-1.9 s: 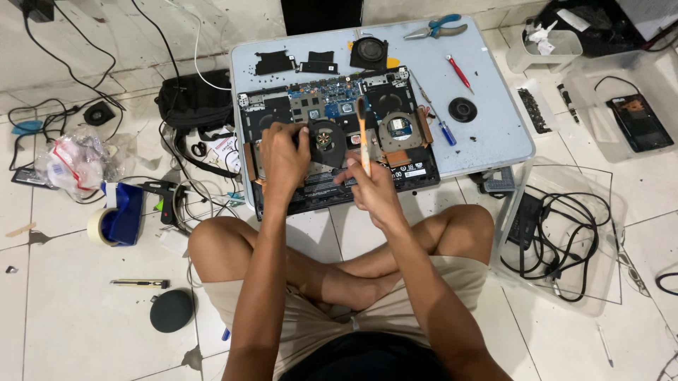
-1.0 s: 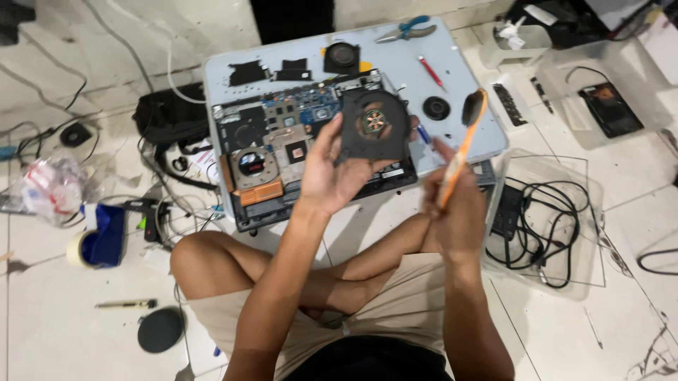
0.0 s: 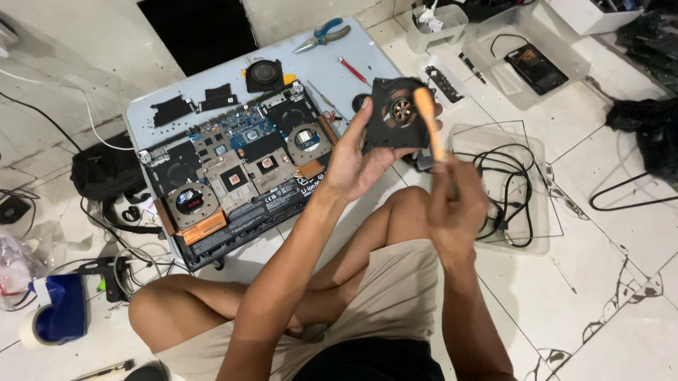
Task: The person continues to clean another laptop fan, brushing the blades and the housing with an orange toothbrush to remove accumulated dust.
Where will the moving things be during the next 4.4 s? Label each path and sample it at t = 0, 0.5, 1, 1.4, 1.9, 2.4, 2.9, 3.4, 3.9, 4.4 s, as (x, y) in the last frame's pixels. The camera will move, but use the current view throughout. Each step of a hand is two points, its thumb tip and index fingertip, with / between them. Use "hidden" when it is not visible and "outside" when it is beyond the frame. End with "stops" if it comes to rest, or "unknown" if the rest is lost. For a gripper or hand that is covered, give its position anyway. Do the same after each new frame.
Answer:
orange toothbrush: (434, 133) (401, 142) (426, 127) (432, 140) (445, 135) (403, 187) (428, 141) (409, 167) (379, 176) (434, 143)
black fan housing: (399, 113) (402, 113) (402, 124) (403, 134) (388, 115) (374, 108) (373, 104) (356, 93) (358, 110) (327, 158)
left hand: (369, 100)/(408, 89) (373, 99)/(414, 90) (376, 111)/(412, 107) (380, 121)/(410, 120) (354, 96)/(398, 88) (335, 90)/(388, 73) (343, 101)/(369, 86) (318, 87)/(362, 64) (321, 96)/(367, 86) (295, 152)/(329, 134)
right hand: (444, 163)/(440, 155) (418, 165)/(419, 157) (444, 151)/(450, 142) (445, 155)/(449, 149) (463, 162)/(465, 151) (420, 190)/(420, 184) (441, 160)/(444, 156) (431, 179)/(431, 173) (389, 196)/(393, 189) (443, 174)/(450, 164)

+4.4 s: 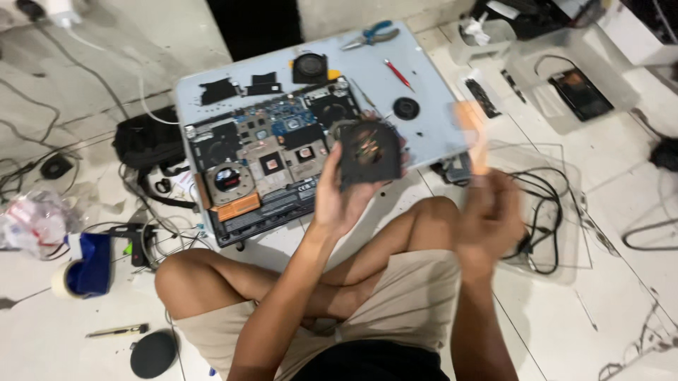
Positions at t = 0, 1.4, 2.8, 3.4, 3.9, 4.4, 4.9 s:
orange toothbrush: (478, 150) (425, 108) (421, 197) (429, 198) (432, 207) (434, 211) (434, 194)
black fan housing: (370, 151) (300, 155) (324, 174) (334, 174) (335, 177) (337, 177) (330, 175)
round black fan impeller: (406, 108) (380, 125) (341, 173) (344, 172) (342, 176) stops
left hand: (339, 141)/(374, 128) (266, 152)/(301, 130) (321, 208)/(299, 146) (337, 211)/(311, 150) (335, 208)/(318, 151) (342, 208)/(317, 150) (335, 203)/(310, 147)
right hand: (484, 182)/(492, 173) (409, 125)/(378, 107) (349, 203)/(354, 156) (355, 201)/(358, 159) (350, 209)/(358, 163) (353, 204)/(355, 170) (350, 200)/(352, 174)

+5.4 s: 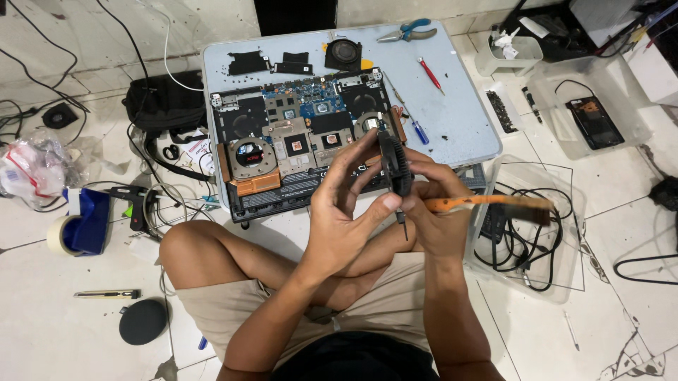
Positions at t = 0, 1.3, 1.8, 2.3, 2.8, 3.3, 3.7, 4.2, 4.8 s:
orange toothbrush: (483, 200) (518, 189) (513, 195) (507, 196) (487, 226) (474, 199) (518, 214) (446, 154) (405, 187)
black fan housing: (390, 165) (387, 176) (388, 179) (390, 171) (378, 167) (359, 152) (353, 151) (348, 149) (348, 145)
round black fan impeller: (398, 165) (405, 171) (398, 175) (393, 168) (380, 159) (362, 147) (356, 145) (350, 144) (351, 138)
left hand: (402, 199)/(374, 137) (380, 195)/(375, 146) (384, 197)/(375, 145) (391, 197)/(372, 140) (347, 172)/(371, 145) (320, 144)/(359, 130) (314, 142)/(359, 124) (309, 139)/(362, 119) (306, 143)/(347, 117)
right hand: (403, 198)/(411, 167) (414, 202)/(419, 171) (400, 204)/(411, 171) (394, 202)/(406, 167) (421, 178)/(412, 154) (413, 188)/(404, 148) (429, 200)/(417, 206) (443, 192)/(422, 171) (412, 210)/(415, 194)

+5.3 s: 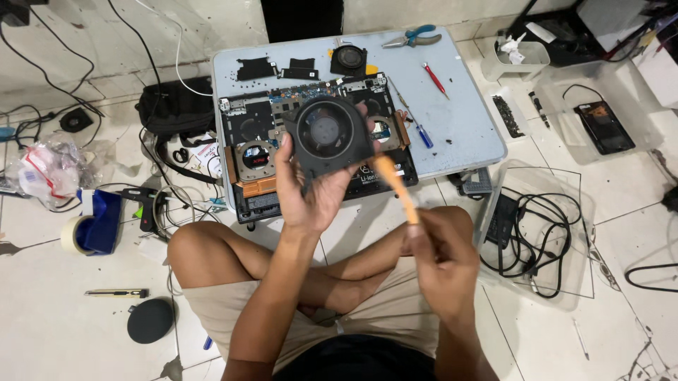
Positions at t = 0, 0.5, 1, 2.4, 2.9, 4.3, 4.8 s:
orange toothbrush: (402, 194) (421, 169) (462, 164) (395, 162) (437, 155) (505, 95) (463, 68)
black fan housing: (326, 135) (352, 148) (377, 166) (332, 179) (379, 168) (458, 98) (425, 82)
round black fan impeller: (325, 129) (357, 146) hidden (328, 180) (375, 169) (456, 97) (423, 82)
left hand: (285, 136)/(340, 106) (331, 167)/(354, 120) (393, 204)/(348, 128) (302, 165)/(335, 151) (335, 158)/(360, 151) (239, 161)/(244, 143) (244, 165)/(244, 144)
right hand: (412, 231)/(412, 212) (413, 201)/(407, 183) (411, 184)/(403, 173) (369, 190)/(367, 181) (401, 180)/(401, 175) (477, 109)/(471, 113) (444, 88)/(440, 92)

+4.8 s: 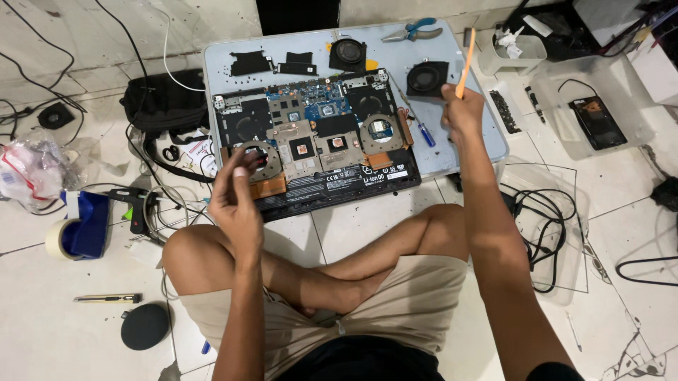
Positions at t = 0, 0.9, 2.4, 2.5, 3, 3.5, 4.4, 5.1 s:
orange toothbrush: (466, 66) (507, 79) (457, 59) (458, 59) (455, 35) (369, 19) (424, 81) (387, 110)
black fan housing: (427, 79) (465, 90) (418, 71) (419, 70) (413, 49) (354, 55) (340, 54) (340, 54)
round black fan impeller: (425, 79) (464, 90) (416, 71) (417, 70) (411, 49) (352, 55) (338, 54) (338, 54)
black fan housing: (347, 54) (347, 54) (357, 54) (360, 52) outside (323, 62) (379, 105) (374, 127)
round black fan impeller: (349, 51) (349, 51) (360, 50) (361, 49) outside (352, 26) (379, 99) (376, 121)
left hand: (242, 170)/(242, 148) (429, 102)/(432, 86) (368, 67)/(334, 40) (371, 67)/(336, 36) (353, 10)/outside (324, 41)/(323, 56) (342, 102)/(359, 94) (343, 122)/(360, 106)
right hand: (446, 86)/(442, 90) (485, 101)/(483, 101) (437, 80)/(432, 79) (437, 79)/(433, 78) (433, 56)/(429, 55) (369, 45)/(381, 52) (402, 109)/(413, 83) (364, 137)/(392, 101)

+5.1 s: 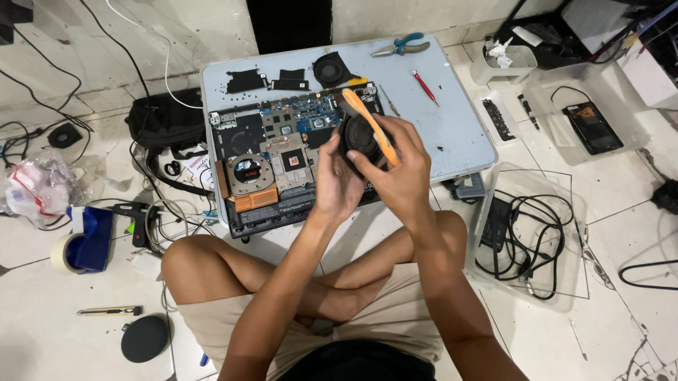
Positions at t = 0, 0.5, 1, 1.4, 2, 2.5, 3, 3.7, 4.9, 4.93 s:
orange toothbrush: (372, 125) (452, 128) (450, 135) (461, 137) (472, 154) (502, 184) (505, 201) (502, 198) (518, 181) (540, 180)
black fan housing: (360, 141) (324, 139) (312, 157) stops
round black fan impeller: (360, 135) (408, 118) (415, 138) (427, 144) (445, 161) (452, 162) (476, 158) (479, 160) (484, 163) (485, 163)
left hand: (333, 137)/(350, 121) (289, 126)/(320, 119) (293, 131)/(302, 141) (299, 136)/(290, 138) (439, 196)/(441, 127) (425, 171)/(470, 147) (451, 143)/(502, 148) (458, 136)/(500, 161) (482, 136)/(506, 161) (483, 136)/(508, 160)
right hand: (351, 151)/(376, 116) (398, 138)/(429, 106) (441, 143)/(423, 134) (455, 146)/(421, 135) (476, 165)/(428, 155) (519, 201)/(472, 188) (515, 225)/(503, 214) (512, 211)/(509, 212) (533, 203)/(524, 202) (541, 202)/(534, 199)

